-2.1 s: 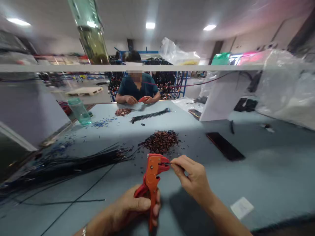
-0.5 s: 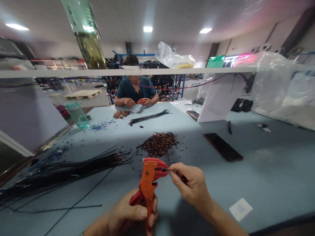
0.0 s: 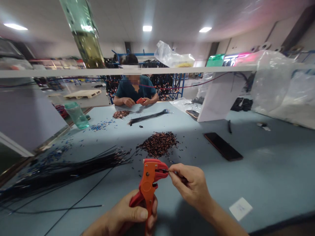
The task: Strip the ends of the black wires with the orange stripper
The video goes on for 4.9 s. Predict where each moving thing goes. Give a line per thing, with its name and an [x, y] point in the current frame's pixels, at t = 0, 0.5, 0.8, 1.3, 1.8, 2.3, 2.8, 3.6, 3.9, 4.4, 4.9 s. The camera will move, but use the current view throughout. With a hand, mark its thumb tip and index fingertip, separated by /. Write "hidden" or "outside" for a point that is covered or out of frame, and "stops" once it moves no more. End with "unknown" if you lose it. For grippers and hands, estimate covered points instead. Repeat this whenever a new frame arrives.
orange and red wire stripper: [147, 187] [147, 187] [147, 186] [148, 187] [148, 187] [135, 169] [139, 173] [153, 190] stops
thin black wire: [179, 176] [179, 176] [180, 176] [179, 176] [179, 176] [179, 169] [174, 173] [172, 174] [173, 174] hidden hidden
left hand: [149, 217]/[154, 213] [152, 212]/[151, 216] [152, 210]/[150, 216] [155, 210]/[150, 214] [155, 208]/[150, 214] [140, 181]/[144, 181] [147, 193]/[150, 184] [145, 197]/[150, 183] stops
right hand: [171, 171]/[169, 179] [172, 172]/[169, 178] [171, 171]/[169, 177] [172, 171]/[168, 176] [171, 171]/[168, 175] [171, 165]/[170, 170] [167, 171]/[165, 174] [160, 181]/[161, 187] [157, 188]/[158, 192] [156, 188]/[154, 194] [157, 190]/[160, 196]

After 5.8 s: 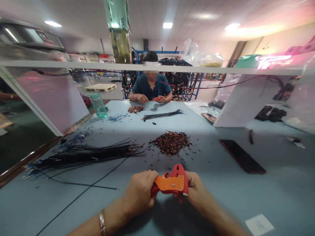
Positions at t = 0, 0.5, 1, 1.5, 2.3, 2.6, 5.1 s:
orange and red wire stripper: [164, 184] [162, 181] [139, 153] [107, 183] outside outside [101, 192]
thin black wire: hidden hidden [182, 169] [184, 169] [184, 173] [186, 173] [246, 152]
left hand: [155, 187]/[158, 184] [153, 187]/[154, 188] [148, 164]/[147, 163] [119, 197]/[120, 188] outside outside/[58, 235] [127, 190]/[127, 184]
right hand: [173, 186]/[174, 193] [171, 177]/[173, 189] [170, 181]/[169, 186] [177, 175]/[175, 174] [179, 170]/[175, 167] [181, 169]/[179, 166] [241, 143]/[230, 140]

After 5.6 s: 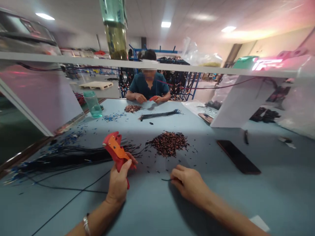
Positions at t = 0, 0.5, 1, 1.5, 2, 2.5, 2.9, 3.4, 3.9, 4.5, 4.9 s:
orange and red wire stripper: [119, 155] [114, 154] [113, 154] [113, 154] [112, 154] [112, 154] [115, 154] [115, 152] stops
thin black wire: [180, 182] [177, 184] [174, 186] [169, 187] [165, 179] [219, 187] [224, 171] [192, 170] [196, 165] [198, 146] [197, 146]
left hand: [130, 159]/[131, 157] [126, 158]/[127, 156] [125, 158]/[125, 156] [125, 159]/[125, 157] [123, 158]/[123, 156] [124, 158]/[123, 155] [126, 157]/[125, 154] stops
right hand: [177, 177]/[174, 180] [169, 171]/[168, 177] [164, 168]/[163, 171] [161, 165]/[159, 168] [156, 163]/[158, 157] [192, 169]/[191, 163] [205, 156]/[206, 152] [196, 157]/[197, 154] [194, 153]/[195, 150] [193, 149]/[193, 145] [193, 148]/[193, 143]

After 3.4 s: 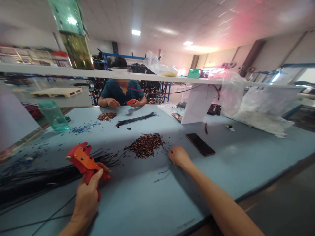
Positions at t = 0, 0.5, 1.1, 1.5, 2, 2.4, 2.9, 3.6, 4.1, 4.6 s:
orange and red wire stripper: [89, 167] [88, 166] [86, 168] [86, 167] [85, 168] [82, 170] [84, 169] [131, 175] [127, 175] [125, 174]
thin black wire: [170, 167] [173, 161] [172, 144] [172, 144] [169, 152] [140, 188] [150, 177] [165, 161] [156, 172] [156, 181]
left hand: [103, 169]/[103, 167] [103, 168]/[102, 167] [102, 168]/[101, 166] [102, 168]/[101, 166] [98, 169]/[98, 167] [96, 171]/[96, 168] [99, 171]/[99, 168] [131, 190]/[142, 184] [128, 195]/[140, 182] [128, 192]/[138, 176]
right hand: [172, 154]/[173, 151] [171, 150]/[171, 148] [169, 147]/[168, 144] [169, 146]/[168, 142] [162, 157]/[163, 152] [130, 170]/[132, 164] unknown

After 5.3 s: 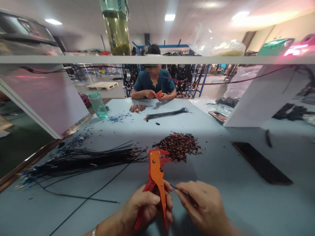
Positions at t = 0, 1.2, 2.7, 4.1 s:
orange and red wire stripper: [156, 179] [164, 192] [165, 190] [164, 196]
thin black wire: [190, 197] [207, 191] [207, 190] [209, 197]
left hand: [158, 199]/[170, 189] [163, 225]/[177, 210] [164, 222]/[178, 202] [167, 230]/[180, 203]
right hand: [180, 189]/[177, 194] [196, 182]/[195, 194] [195, 180]/[189, 181] [196, 185]/[192, 188]

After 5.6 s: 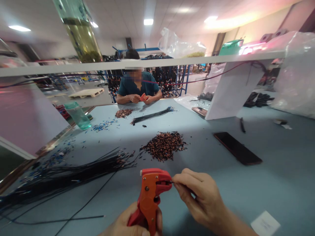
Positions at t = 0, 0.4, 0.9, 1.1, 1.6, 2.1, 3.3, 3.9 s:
orange and red wire stripper: [148, 203] [149, 204] [148, 205] [148, 204] [148, 206] [147, 201] [138, 200] [160, 210]
thin black wire: [190, 192] [191, 193] [190, 192] [190, 193] [188, 192] [185, 190] [181, 197] hidden
left hand: outside/[160, 230] outside/[159, 233] [151, 233]/[153, 235] [153, 233]/[152, 234] outside [153, 234]/[147, 230] [152, 216]/[153, 203] [154, 215]/[156, 196]
right hand: [178, 183]/[172, 189] [178, 183]/[173, 190] [178, 184]/[175, 192] [178, 184]/[175, 192] [177, 186]/[174, 194] [176, 183]/[172, 190] [169, 190]/[171, 201] [160, 200]/[172, 203]

